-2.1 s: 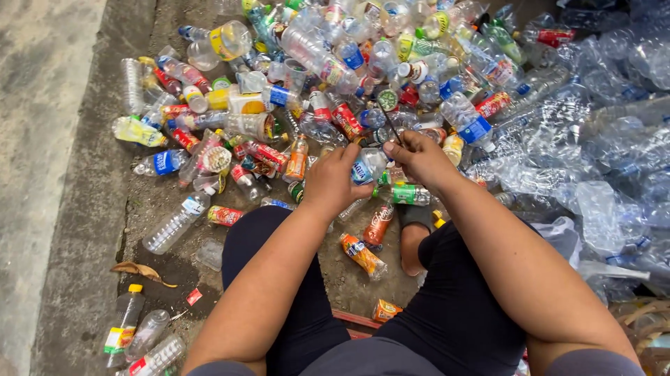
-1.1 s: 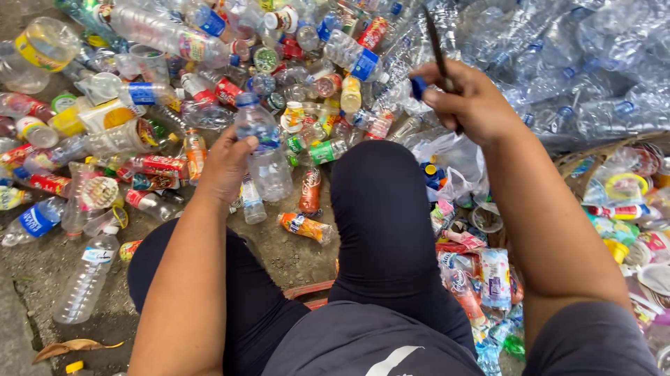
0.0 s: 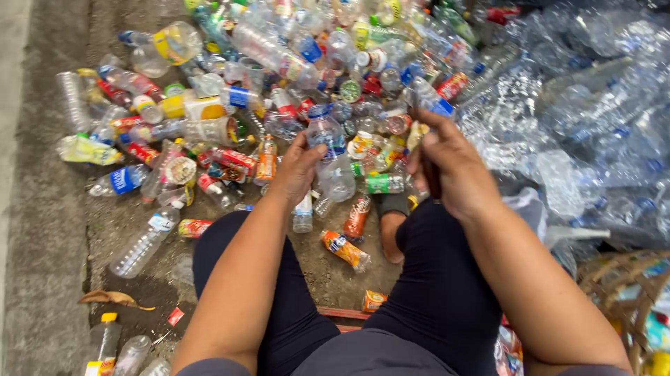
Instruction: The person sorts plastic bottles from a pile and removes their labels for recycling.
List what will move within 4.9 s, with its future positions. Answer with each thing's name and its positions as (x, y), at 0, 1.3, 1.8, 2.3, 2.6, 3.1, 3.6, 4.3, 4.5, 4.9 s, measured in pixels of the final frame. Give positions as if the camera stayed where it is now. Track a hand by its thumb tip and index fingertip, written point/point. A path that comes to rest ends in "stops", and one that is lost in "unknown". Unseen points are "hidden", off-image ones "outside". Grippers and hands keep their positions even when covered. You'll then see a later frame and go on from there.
clear plastic water bottle with blue neck ring: (330, 153) (304, 131) (300, 139) (312, 146) (313, 147) (317, 153) (317, 154) (312, 137) (311, 136) (293, 132)
dark-bladed knife: (424, 151) (348, 176) (348, 171) (347, 160) (344, 164) (343, 160) (343, 165) (347, 162) (347, 164) (348, 178)
light blue and white bottle label: (328, 143) (303, 126) (296, 127) (307, 135) (307, 135) (312, 139) (314, 136) (312, 128) (311, 129) (290, 122)
left hand: (327, 148)/(321, 131) (307, 127)/(288, 108) (295, 122)/(285, 119) (308, 128)/(298, 129) (304, 125)/(298, 126) (315, 131)/(306, 135) (313, 130)/(306, 136) (317, 134)/(298, 116) (317, 134)/(296, 113) (293, 123)/(274, 111)
right hand: (431, 140)/(420, 114) (353, 177)/(340, 162) (349, 175)/(338, 152) (352, 167)/(342, 141) (350, 167)/(338, 142) (349, 169)/(337, 144) (349, 167)/(336, 146) (351, 164)/(339, 145) (351, 164)/(339, 148) (351, 174)/(340, 160)

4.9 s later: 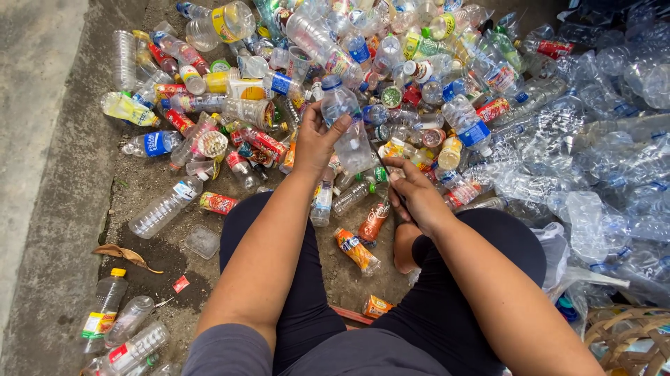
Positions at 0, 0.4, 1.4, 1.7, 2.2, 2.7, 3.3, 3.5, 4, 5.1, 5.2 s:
clear plastic water bottle with blue neck ring: (345, 125) (365, 147) (371, 153) (372, 158) (360, 159) (371, 162) (363, 157) (361, 143) (355, 139) stops
dark-bladed knife: (389, 180) (389, 163) (400, 160) (404, 153) (411, 141) (456, 132) (573, 167) (621, 242) outside outside outside
light blue and white bottle label: (344, 116) (364, 133) (372, 140) (375, 148) (393, 133) (416, 127) (529, 164) (554, 216) (532, 367) (525, 363) (525, 363)
left hand: (349, 117)/(330, 102) (365, 129)/(355, 127) (364, 135)/(364, 126) (361, 143)/(372, 126) (369, 144)/(365, 130) (368, 159)/(366, 131) (351, 148)/(355, 116) (352, 141)/(360, 113) (347, 139)/(357, 112) (349, 140)/(363, 111) (349, 140)/(363, 111)
right hand: (394, 176)/(385, 161) (394, 172)/(391, 146) (403, 160)/(397, 132) (406, 161)/(398, 141) (419, 151)/(413, 128) (462, 140)/(462, 118) (580, 171)/(581, 147) (626, 247)/(623, 222) outside/(560, 361) outside outside

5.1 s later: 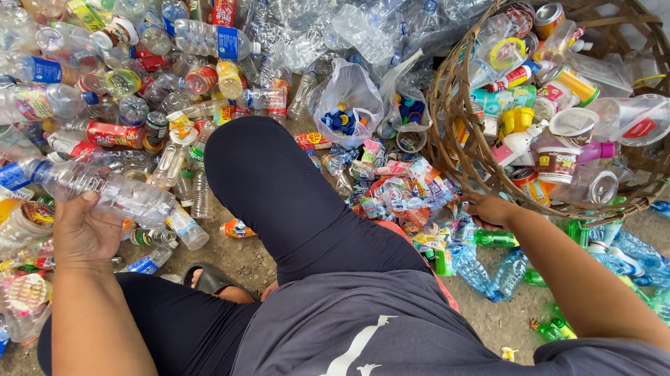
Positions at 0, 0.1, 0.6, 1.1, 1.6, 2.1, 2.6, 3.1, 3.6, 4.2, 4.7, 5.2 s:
clear plastic water bottle with blue neck ring: (105, 192) (103, 192) (132, 189) (85, 194) (63, 205) (58, 157) (14, 171) (13, 179) (28, 183) (41, 176) (38, 175) (42, 168)
dark-bladed knife: (467, 203) (470, 205) (369, 139) (111, 159) (89, 174) (69, 124) (73, 148) (78, 156) (96, 164) (99, 156) (94, 159) (91, 155)
left hand: (94, 203)/(72, 162) (93, 204)/(72, 164) (125, 192)/(90, 174) (68, 195)/(28, 178) (41, 202)/(11, 196) (112, 198)/(97, 186) (78, 191)/(67, 190) (62, 191)/(68, 190) (79, 190)/(76, 190) (87, 189)/(85, 189) (90, 188)/(91, 187) (94, 189)/(93, 185)
right hand: (466, 207)/(458, 199) (471, 208)/(461, 201) (365, 155)/(353, 141) (101, 191)/(108, 172) (90, 205)/(102, 192) (86, 166)/(103, 159) (78, 187)/(86, 171) (82, 193)/(83, 174) (89, 192)/(93, 177) (89, 178)/(98, 167) (81, 182)/(95, 175) (81, 178)/(99, 168)

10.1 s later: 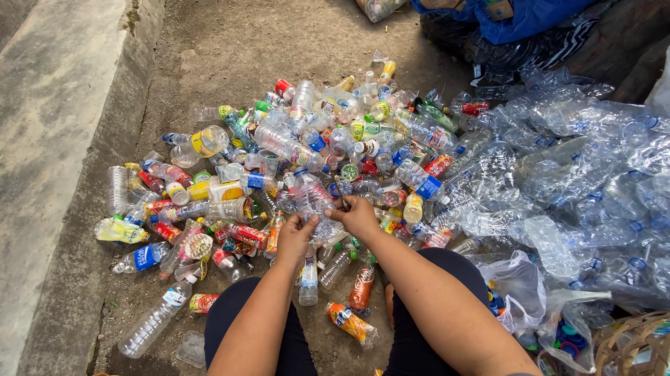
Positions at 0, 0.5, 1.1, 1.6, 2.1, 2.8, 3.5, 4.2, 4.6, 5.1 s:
clear plastic water bottle with blue neck ring: (312, 201) (315, 205) (323, 214) (325, 219) (326, 223) (329, 233) (334, 232) (331, 230) (319, 230) (317, 223)
left hand: (315, 216)/(310, 215) (318, 213)/(313, 212) (326, 218)/(321, 212) (324, 217)/(316, 208) (326, 212)/(311, 194) (326, 216)/(315, 208) (328, 218)/(323, 218) (328, 218)/(317, 208) (313, 214)/(305, 211) (314, 219)/(309, 219)

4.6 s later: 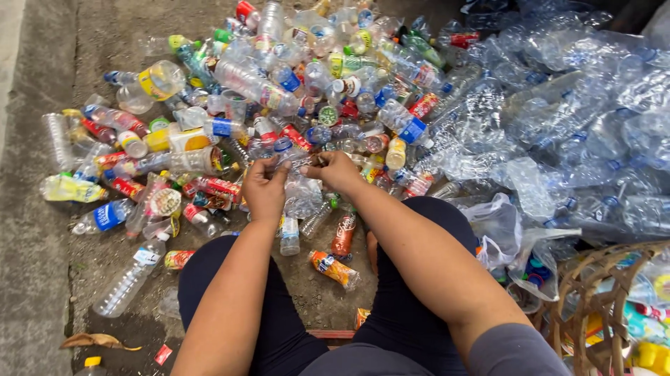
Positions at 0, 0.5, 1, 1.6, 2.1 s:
clear plastic water bottle with blue neck ring: (297, 182) (295, 174) (295, 172) (283, 165) (348, 111)
dark-bladed knife: (319, 160) (318, 151) (316, 153) (308, 149) (384, 125)
left hand: (289, 164)/(279, 161) (291, 170)/(285, 170) (286, 168)/(277, 167) (267, 164)/(260, 166) (283, 164)/(281, 159)
right hand: (304, 172)/(311, 169) (303, 161)/(310, 158) (301, 168)/(310, 168) (296, 169)/(306, 170) (366, 129)/(369, 133)

